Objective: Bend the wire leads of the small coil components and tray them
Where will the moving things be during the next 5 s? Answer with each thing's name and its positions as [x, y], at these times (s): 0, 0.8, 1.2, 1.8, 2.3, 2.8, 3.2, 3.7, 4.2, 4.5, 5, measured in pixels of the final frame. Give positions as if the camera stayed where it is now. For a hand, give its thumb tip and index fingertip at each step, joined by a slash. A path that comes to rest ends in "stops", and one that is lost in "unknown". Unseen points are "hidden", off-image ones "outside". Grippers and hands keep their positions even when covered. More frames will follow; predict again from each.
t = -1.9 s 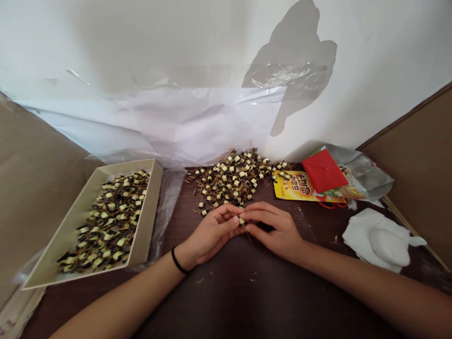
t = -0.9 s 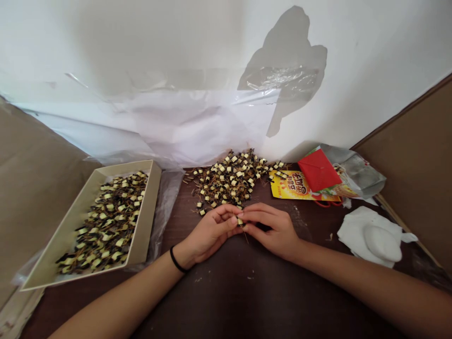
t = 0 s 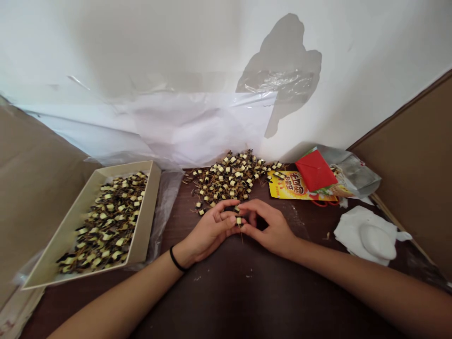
small yellow and black coil with wire leads: [239, 220] [239, 218] [241, 223] [241, 228] [243, 232] [243, 230] [245, 232] [244, 229] [239, 223] stops
left hand: [238, 219]/[238, 204] [244, 222]/[239, 210] [247, 225]/[243, 213] [239, 224]/[240, 215] [241, 229]/[240, 226] [241, 229]/[242, 219] [244, 232]/[241, 220] [243, 229]/[240, 219] [239, 222]/[233, 215] stops
right hand: [240, 225]/[238, 213] [245, 213]/[242, 214] [242, 220]/[246, 223] [243, 227]/[249, 232] [242, 224]/[245, 229] [243, 223]/[245, 226] [243, 223]/[246, 229] [246, 220]/[246, 228] [244, 221]/[242, 228] [243, 217]/[243, 223] [243, 217]/[243, 222]

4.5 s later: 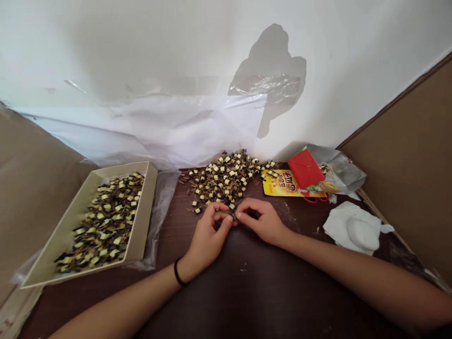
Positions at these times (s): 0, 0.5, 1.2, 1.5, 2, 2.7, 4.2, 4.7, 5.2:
left hand: [232, 217]/[228, 212] [233, 219]/[230, 213] [236, 225]/[234, 219] [235, 224]/[233, 218] [233, 222]/[234, 214] [232, 221]/[230, 212] [231, 217]/[228, 213] [230, 214]/[226, 208] [235, 218]/[229, 209]
right hand: [236, 214]/[237, 220] [237, 214]/[237, 219] [238, 218]/[238, 223] [238, 217]/[238, 223] [237, 216]/[237, 222] [237, 221]/[238, 227] [238, 215]/[241, 216] [241, 202]/[239, 201] [234, 222]/[230, 219]

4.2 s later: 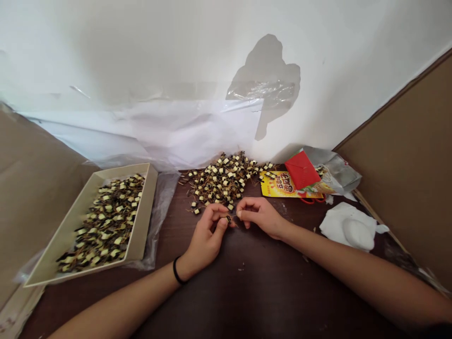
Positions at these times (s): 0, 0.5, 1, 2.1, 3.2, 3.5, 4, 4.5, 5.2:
small yellow and black coil with wire leads: [230, 219] [228, 219] [231, 219] [232, 220] [234, 218] [234, 220] [231, 216] [234, 222] [235, 229]
left hand: [229, 217]/[227, 213] [228, 214]/[224, 209] [232, 218]/[227, 209] [230, 220]/[231, 212] [230, 218]/[231, 219] [233, 221]/[233, 216] [230, 215]/[230, 211] [234, 220]/[227, 198] [238, 232]/[232, 203]
right hand: [236, 216]/[239, 216] [239, 203]/[237, 202] [232, 222]/[228, 219] [235, 218]/[230, 210] [237, 224]/[229, 218] [237, 224]/[226, 216] [253, 202]/[256, 225] [244, 203]/[240, 213] [234, 219]/[235, 228]

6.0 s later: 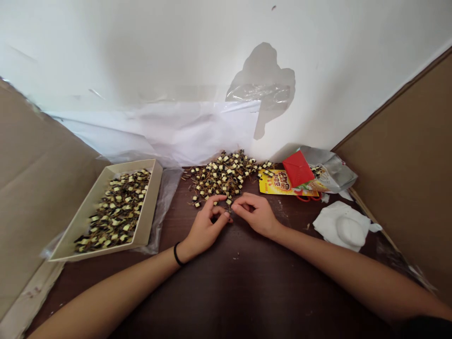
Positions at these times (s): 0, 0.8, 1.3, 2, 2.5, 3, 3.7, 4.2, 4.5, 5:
left hand: [230, 213]/[227, 200] [229, 215]/[231, 202] [230, 216]/[232, 204] [232, 220]/[233, 204] [229, 215]/[227, 200] [230, 215]/[228, 201] [230, 215]/[228, 202] [231, 218]/[229, 202] [232, 221]/[230, 204] [233, 223]/[231, 204]
right hand: [233, 205]/[234, 212] [234, 205]/[235, 212] [233, 205]/[234, 211] [232, 206]/[234, 213] [237, 201]/[238, 209] [235, 204]/[229, 204] [232, 209]/[234, 212] stops

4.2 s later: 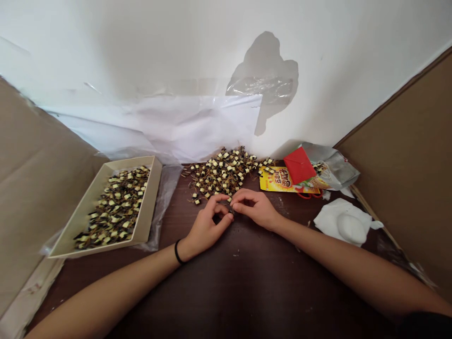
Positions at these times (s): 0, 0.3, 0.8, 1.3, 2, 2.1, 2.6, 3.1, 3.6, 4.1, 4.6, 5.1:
right hand: [232, 206]/[231, 208] [231, 205]/[231, 208] [231, 205]/[232, 210] [233, 204]/[233, 198] [238, 201]/[233, 189] [238, 200]/[234, 189] [237, 201]/[234, 192] [233, 201]/[232, 193] stops

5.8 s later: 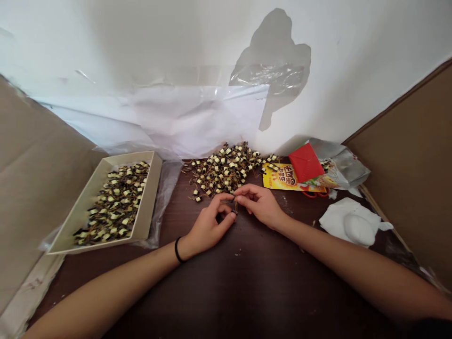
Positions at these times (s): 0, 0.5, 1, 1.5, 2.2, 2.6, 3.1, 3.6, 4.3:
right hand: [235, 199]/[234, 196] [236, 199]/[233, 195] [237, 199]/[240, 204] [235, 205]/[235, 208] stops

